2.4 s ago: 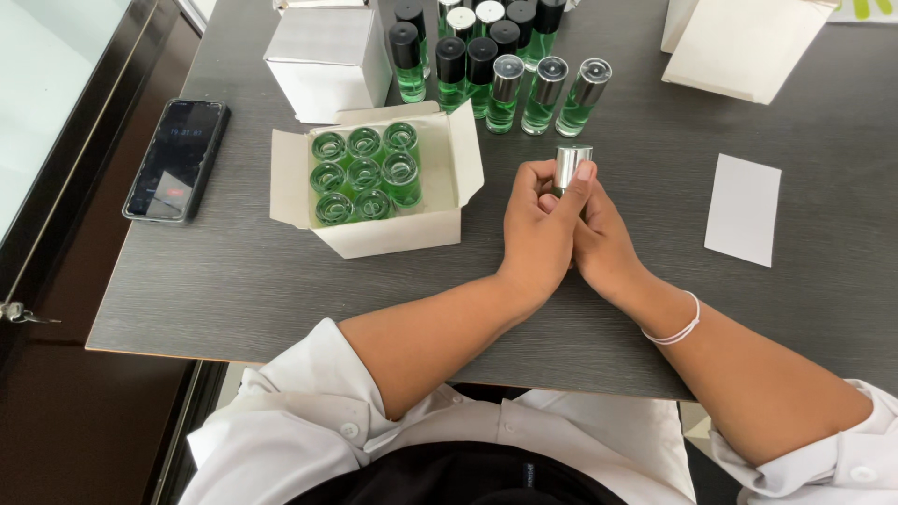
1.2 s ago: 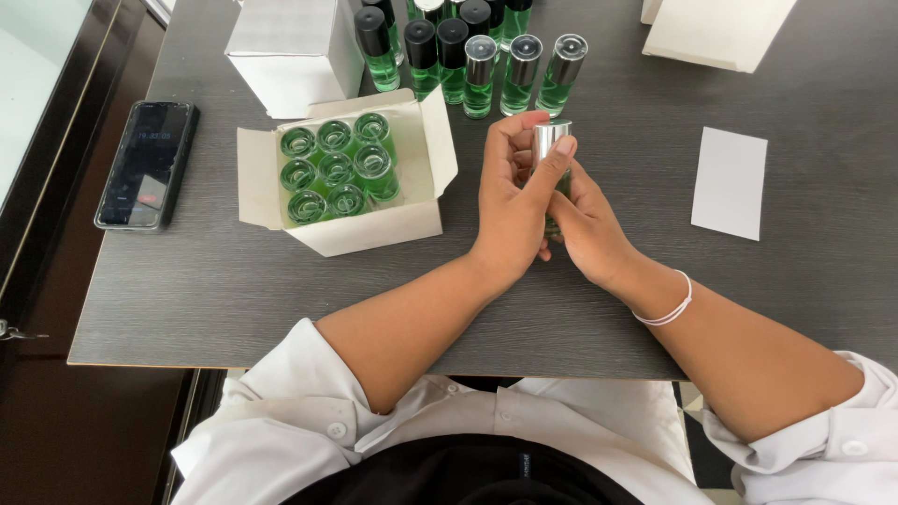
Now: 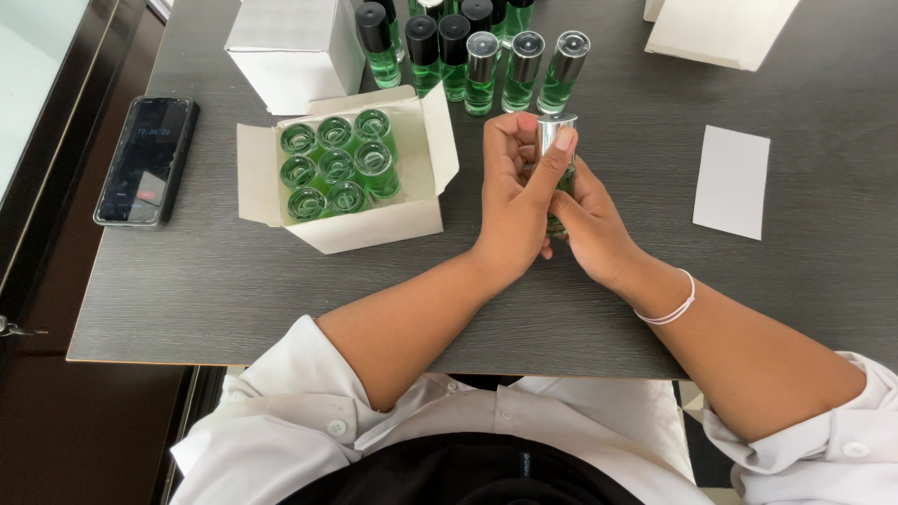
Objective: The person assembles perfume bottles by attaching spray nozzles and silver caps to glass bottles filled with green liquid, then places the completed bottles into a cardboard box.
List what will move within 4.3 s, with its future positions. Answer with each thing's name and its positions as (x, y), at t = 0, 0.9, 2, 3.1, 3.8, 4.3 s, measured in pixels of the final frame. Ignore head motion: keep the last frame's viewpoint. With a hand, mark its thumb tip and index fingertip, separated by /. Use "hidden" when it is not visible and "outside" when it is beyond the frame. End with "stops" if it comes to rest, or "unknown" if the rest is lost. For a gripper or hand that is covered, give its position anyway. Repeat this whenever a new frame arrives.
left hand: (570, 147)/(544, 114) (554, 136)/(554, 106) (557, 142)/(568, 108) (575, 144)/(561, 116) (566, 143)/(563, 123) (553, 132)/(580, 130)

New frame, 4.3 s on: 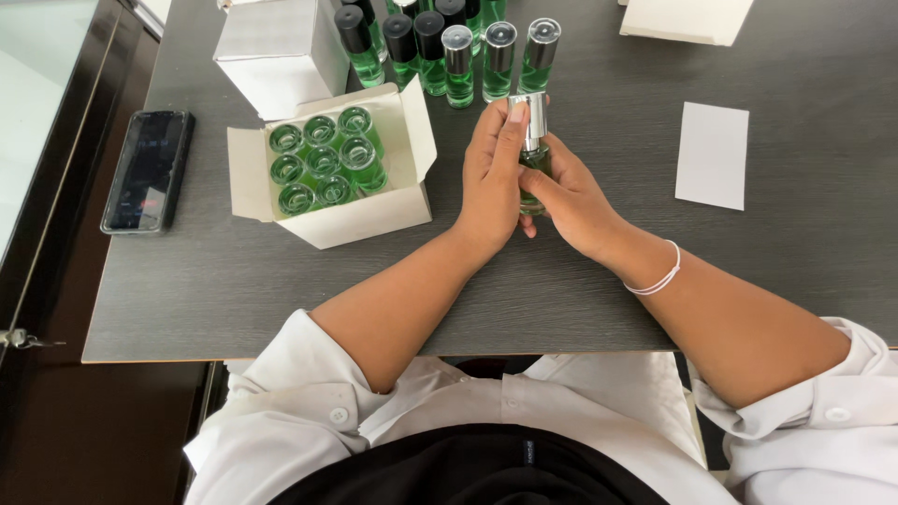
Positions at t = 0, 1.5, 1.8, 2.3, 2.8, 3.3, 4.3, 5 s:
glass bottle of green liquid: (535, 173) (535, 171) (535, 171) (534, 171) (534, 171) (534, 171) (526, 177) (552, 157)
silver bottle cap: (530, 116) (529, 115) (529, 115) (528, 116) (528, 117) (528, 115) (498, 103) (501, 129)
silver spray nozzle: hidden hidden hidden hidden hidden hidden (522, 139) (550, 116)
left hand: (517, 111)/(546, 108) (515, 111)/(549, 109) (514, 110)/(549, 109) (515, 108)/(550, 106) (515, 107)/(551, 109) (513, 108)/(549, 106) (480, 101)/(515, 96) (501, 121)/(504, 106)
right hand: (515, 168)/(509, 168) (511, 170)/(511, 164) (512, 170)/(511, 166) (511, 171)/(507, 163) (511, 171)/(509, 165) (512, 173)/(511, 166) (502, 173)/(492, 155) (525, 145)/(521, 145)

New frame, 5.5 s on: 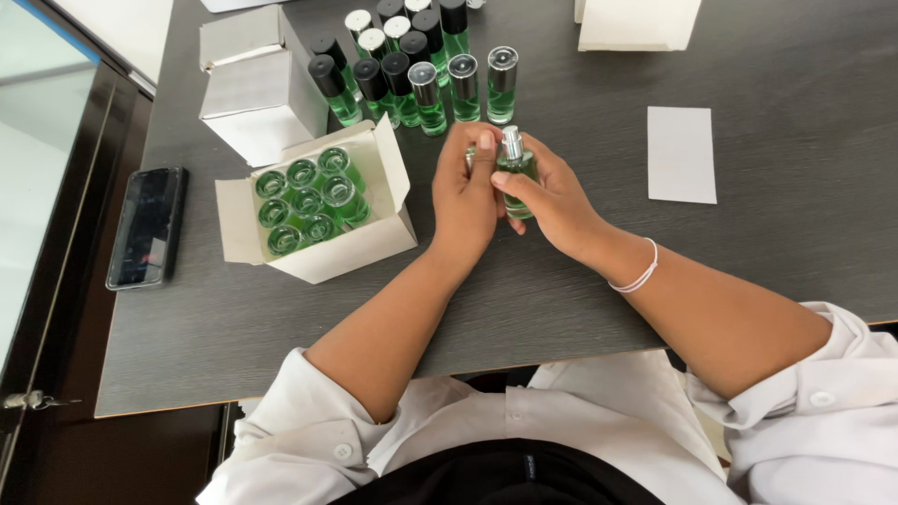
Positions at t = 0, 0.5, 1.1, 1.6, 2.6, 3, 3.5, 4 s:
glass bottle of green liquid: (518, 180) (522, 174) (517, 170) (521, 169) (513, 171) (511, 175) (503, 169) (515, 187)
silver spray nozzle: (512, 142) (519, 138) (498, 137) (509, 134) (483, 148) (480, 147) (475, 141) (483, 149)
left hand: (477, 133)/(505, 136) (518, 135)/(521, 128) (511, 139)/(509, 134) (511, 132)/(529, 132) (507, 139)/(471, 189) (504, 138)/(464, 188) (494, 134)/(458, 180) (503, 138)/(493, 193)
right hand: (491, 171)/(488, 167) (493, 169)/(490, 163) (484, 181)/(490, 165) (500, 203)/(510, 205) (503, 199)/(514, 199) (496, 205)/(515, 213) (490, 188)/(487, 174) (513, 200)/(495, 203)

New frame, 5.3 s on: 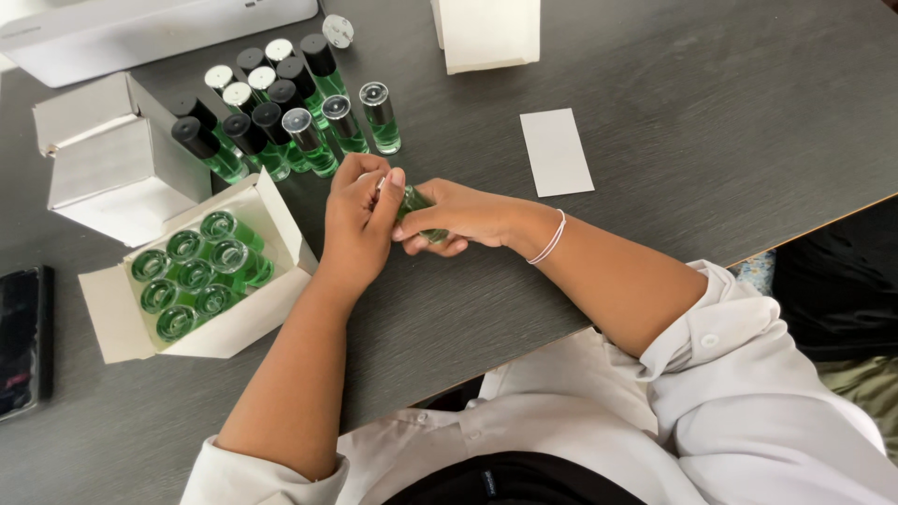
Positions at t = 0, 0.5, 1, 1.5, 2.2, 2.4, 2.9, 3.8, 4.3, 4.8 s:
glass bottle of green liquid: (418, 212) (410, 210) (413, 217) (425, 244) (411, 227) (417, 236) (410, 237) (409, 227) (418, 244) (402, 227)
silver bottle cap: hidden (367, 203) (375, 207) (386, 227) (367, 214) (373, 220) (371, 211) (369, 212) (375, 217) hidden
left hand: (396, 169)/(381, 216) (391, 175)/(366, 219) (391, 186)/(384, 229) (422, 204)/(401, 249) (384, 187)/(379, 233) (399, 188)/(382, 240) (402, 190)/(383, 229) (389, 188)/(388, 230) (401, 195)/(393, 242) (367, 193)/(373, 234)
right hand: (385, 236)/(403, 236) (387, 237)/(376, 199) (381, 238)/(396, 223) (403, 287)/(430, 280) (385, 249)/(380, 234) (406, 275)/(412, 271) (393, 266)/(381, 269) (372, 246)/(386, 238) (394, 282)/(428, 278) (382, 248)/(396, 235)

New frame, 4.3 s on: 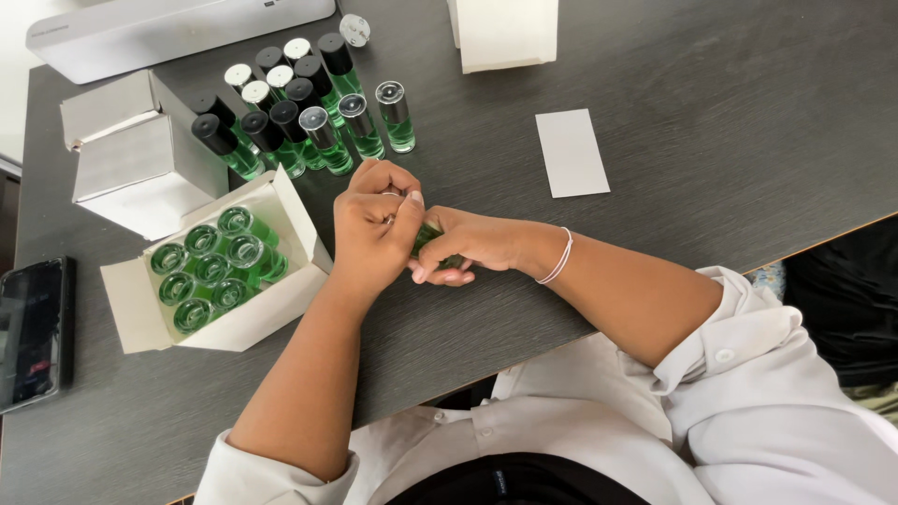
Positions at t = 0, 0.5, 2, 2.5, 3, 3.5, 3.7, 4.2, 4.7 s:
glass bottle of green liquid: (432, 243) (415, 226) (411, 228) (424, 189) (435, 195) (422, 202) (424, 204) (438, 200) (455, 221)
silver bottle cap: (390, 215) hidden hidden (367, 188) (376, 185) (370, 193) (376, 196) (378, 194) (384, 204)
silver spray nozzle: hidden hidden hidden (390, 156) (400, 162) (397, 170) (398, 173) (403, 175) (423, 190)
left hand: (417, 193)/(407, 240) (382, 191)/(387, 232) (389, 174)/(397, 224) (392, 152)/(388, 178) (415, 164)/(419, 171) (407, 169)/(395, 182) (418, 173)/(399, 186) (419, 171)/(409, 184) (440, 197)/(429, 192)
right hand: (407, 280)/(441, 277) (395, 246)/(410, 233) (397, 259)/(391, 248) (408, 216)/(402, 203) (438, 222)/(424, 218) (406, 221)/(398, 217) (395, 214)/(403, 191) (443, 237)/(432, 231) (489, 247)/(462, 246)

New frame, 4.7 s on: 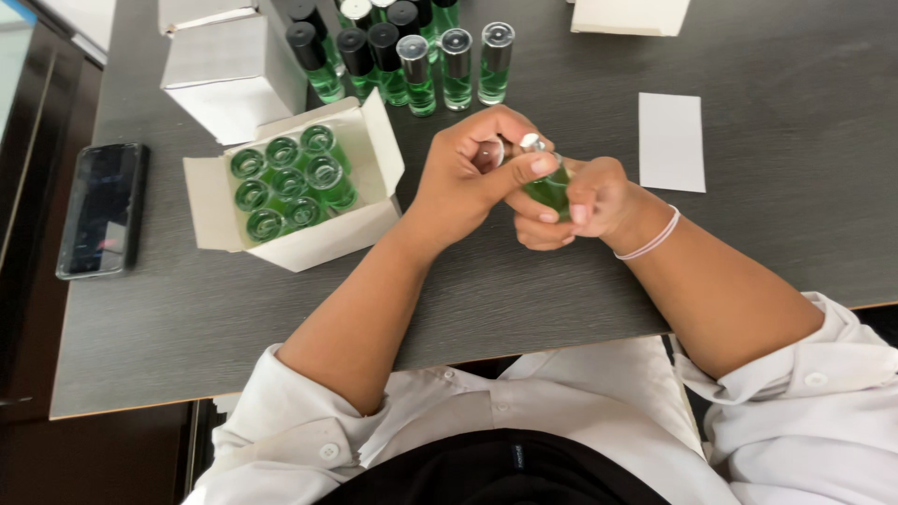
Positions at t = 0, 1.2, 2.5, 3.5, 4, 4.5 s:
glass bottle of green liquid: (550, 188) (520, 165) (531, 148) (544, 174) (531, 154) (530, 161)
silver spray nozzle: (533, 146) (505, 131) (505, 127) (529, 153) (509, 135) (507, 140)
left hand: (551, 157)/(538, 150) (522, 137)/(514, 138) (523, 131)/(508, 125) (550, 168)/(541, 153) (531, 142)/(516, 147) (529, 140)/(514, 151)
right hand: (579, 223)/(553, 215) (482, 174)/(496, 160) (499, 145)/(504, 130) (510, 217)/(534, 213) (504, 178)/(507, 156) (507, 173)/(519, 172)

